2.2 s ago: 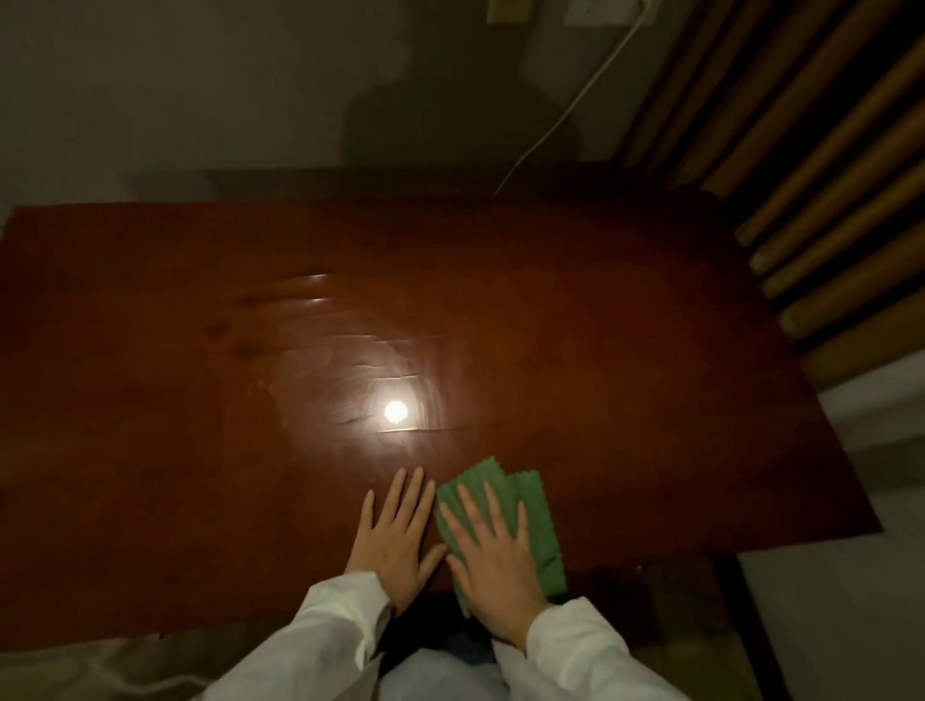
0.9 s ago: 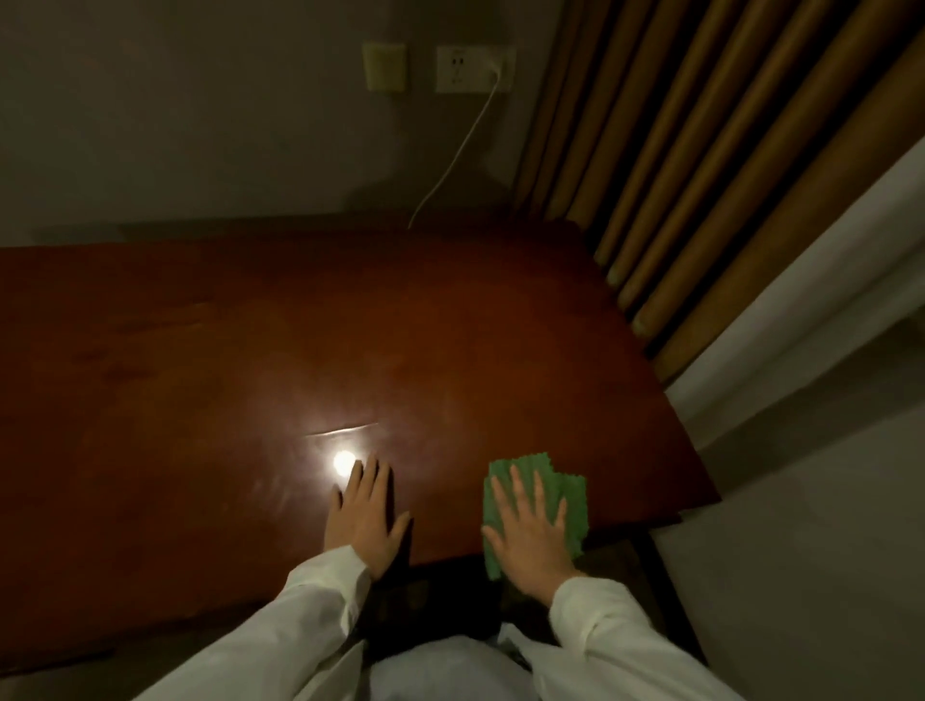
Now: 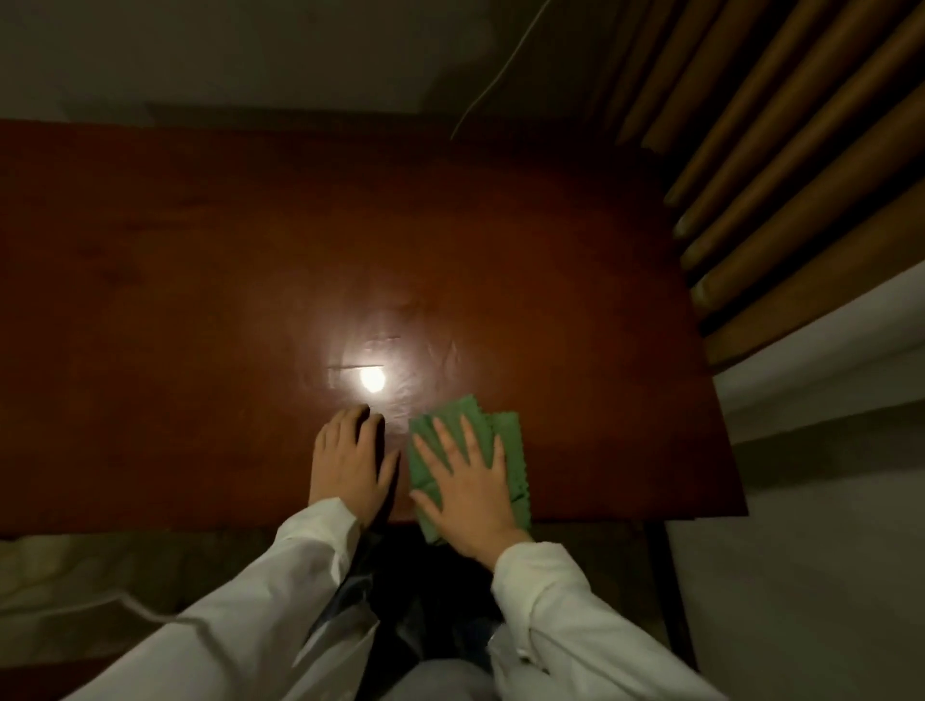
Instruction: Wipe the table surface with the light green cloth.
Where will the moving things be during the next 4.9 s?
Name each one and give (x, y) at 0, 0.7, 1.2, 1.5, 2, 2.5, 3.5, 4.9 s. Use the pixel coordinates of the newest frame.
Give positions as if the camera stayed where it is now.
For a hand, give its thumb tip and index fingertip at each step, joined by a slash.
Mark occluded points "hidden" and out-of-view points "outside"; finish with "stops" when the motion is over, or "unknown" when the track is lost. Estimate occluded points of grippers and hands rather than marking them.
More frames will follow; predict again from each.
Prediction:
light green cloth: (470, 465) (498, 395) (443, 417) (497, 329) (537, 341) (483, 367) (372, 447) (426, 322)
left hand: (394, 450)/(374, 430) (379, 388)/(367, 359) (379, 388)/(370, 363) (379, 387)/(370, 363) (376, 387)/(369, 363) (374, 387)/(370, 362) (299, 370)/(299, 340) (346, 330)/(333, 304)
right hand: (415, 494)/(427, 450) (445, 404)/(457, 366) (396, 439)/(395, 405) (450, 325)/(465, 293) (493, 341)/(500, 310) (438, 379)/(441, 347) (347, 499)/(316, 481) (379, 336)/(373, 298)

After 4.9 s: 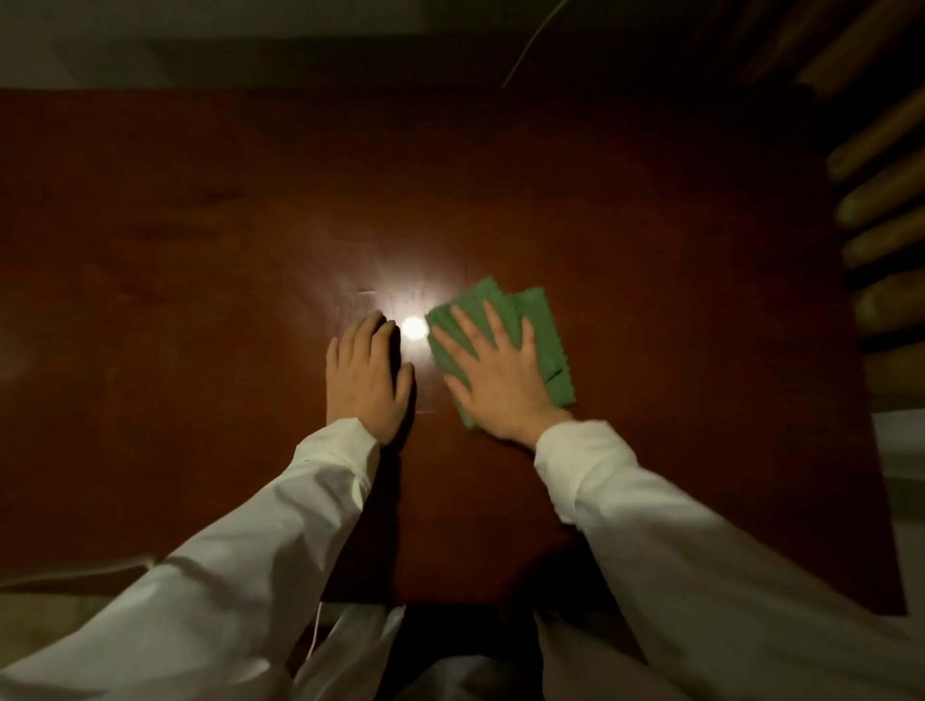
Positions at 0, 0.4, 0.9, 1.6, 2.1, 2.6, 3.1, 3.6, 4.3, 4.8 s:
light green cloth: (500, 351) (547, 294) (501, 179) (472, 155) (588, 129) (563, 167) (514, 259) (506, 361) (589, 483) (639, 522)
left hand: (404, 362)/(386, 327) (435, 284)/(421, 245) (416, 278)/(405, 252) (415, 282)/(406, 253) (416, 278)/(405, 249) (416, 277)/(405, 249) (414, 279)/(404, 241) (416, 276)/(403, 241) (554, 440)/(532, 389) (578, 491)/(551, 422)
right hand: (444, 371)/(435, 320) (490, 311)/(489, 273) (449, 185)/(453, 139) (414, 154)/(423, 112) (535, 126)/(554, 85) (510, 176)/(515, 136) (471, 288)/(459, 253) (453, 387)/(450, 339) (524, 518)/(530, 466) (582, 532)/(590, 479)

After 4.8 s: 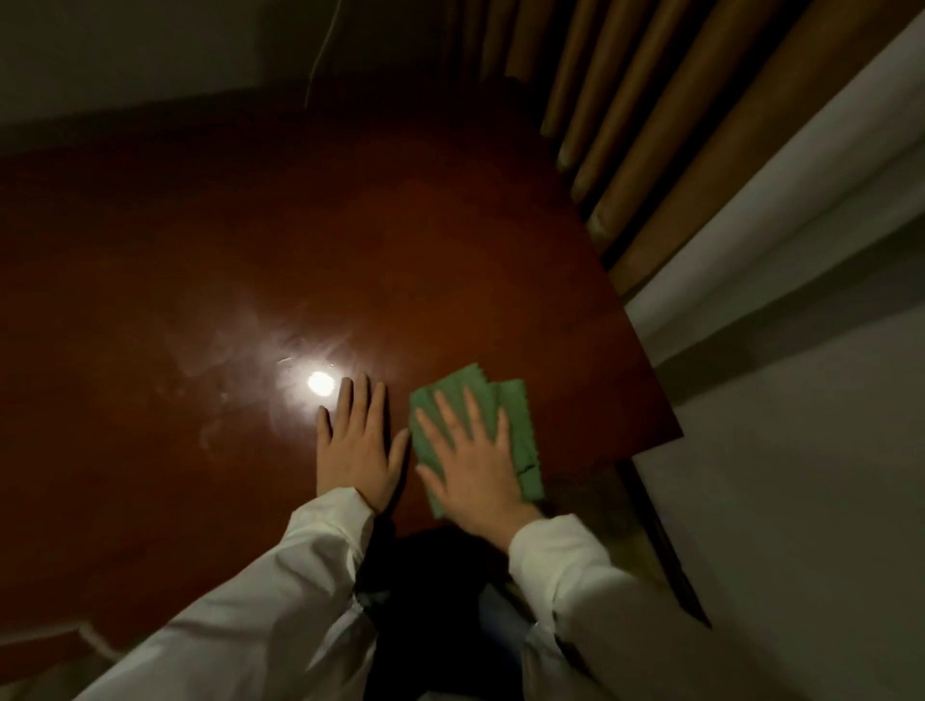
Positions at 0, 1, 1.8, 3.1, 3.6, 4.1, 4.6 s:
light green cloth: (474, 439) (630, 395) (550, 373) (488, 221) (435, 173) (412, 186) (464, 127)
left hand: (405, 425)/(377, 380) (418, 429)/(378, 375) (404, 409)/(380, 385) (381, 255)/(358, 228) (380, 253)/(359, 232) (379, 250)/(358, 228) (380, 242)/(357, 217)
right hand: (422, 462)/(430, 421) (577, 392)/(599, 349) (496, 379)/(505, 336) (438, 226)/(450, 190) (394, 179)/(390, 145) (371, 188)/(362, 152) (415, 121)/(429, 89)

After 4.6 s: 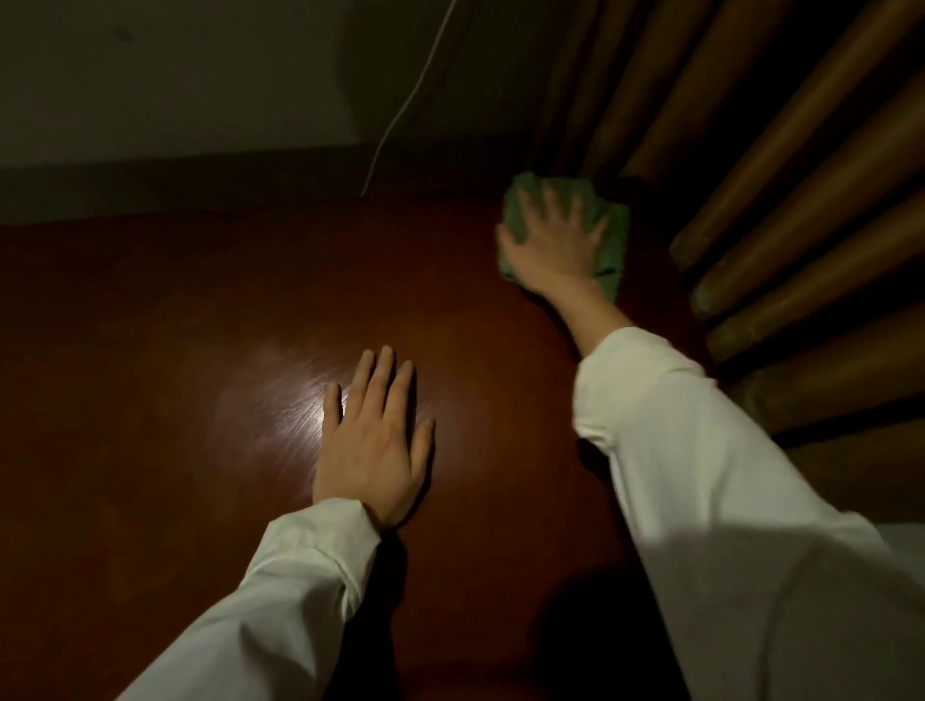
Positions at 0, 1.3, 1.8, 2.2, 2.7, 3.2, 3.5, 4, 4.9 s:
light green cloth: (564, 237) (560, 267) (622, 251) (682, 384) (745, 543) (793, 688) outside outside outside
left hand: (430, 409)/(404, 356) (429, 411)/(405, 357) (429, 412)/(403, 357) (428, 412)/(405, 355) (515, 572)/(506, 503) (580, 671)/(542, 575) (591, 670)/(553, 565) outside outside
right hand: (501, 225)/(524, 183) (509, 263)/(516, 215) (580, 225)/(624, 196) (650, 342)/(706, 313) (702, 491)/(764, 459) (733, 643)/(753, 587) outside/(796, 649) outside outside

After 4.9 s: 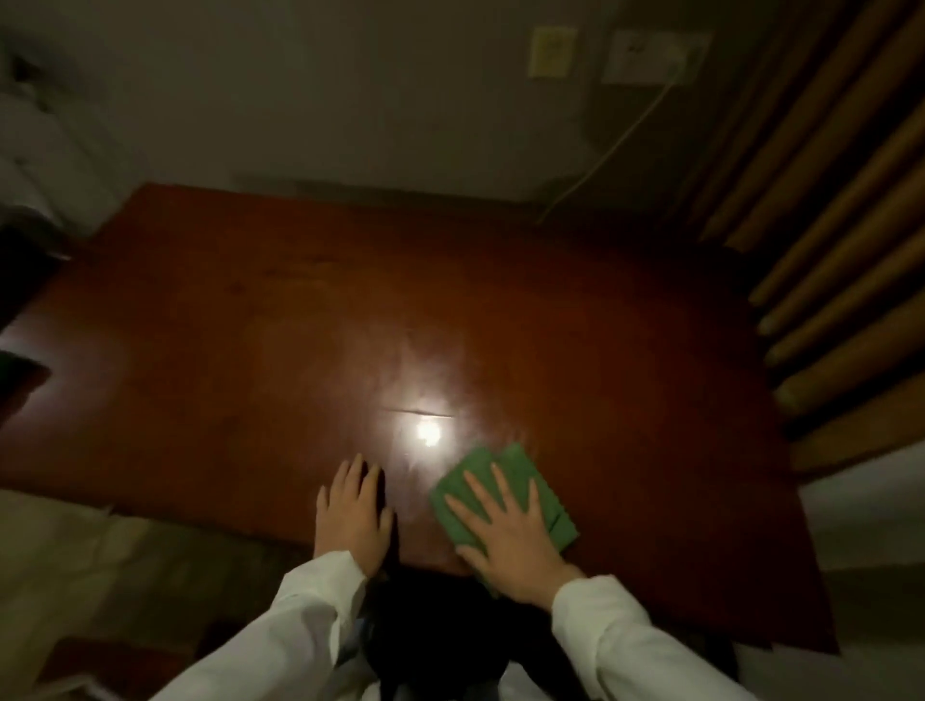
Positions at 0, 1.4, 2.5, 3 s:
light green cloth: (503, 512) (302, 311) (128, 400) (52, 438)
left hand: (392, 493)/(378, 451) (197, 439)/(173, 424) (79, 371)/(90, 371) (14, 449)/(19, 439)
right hand: (463, 555)/(460, 511) (266, 334)/(261, 317) (134, 387)/(138, 389) (70, 419)/(75, 407)

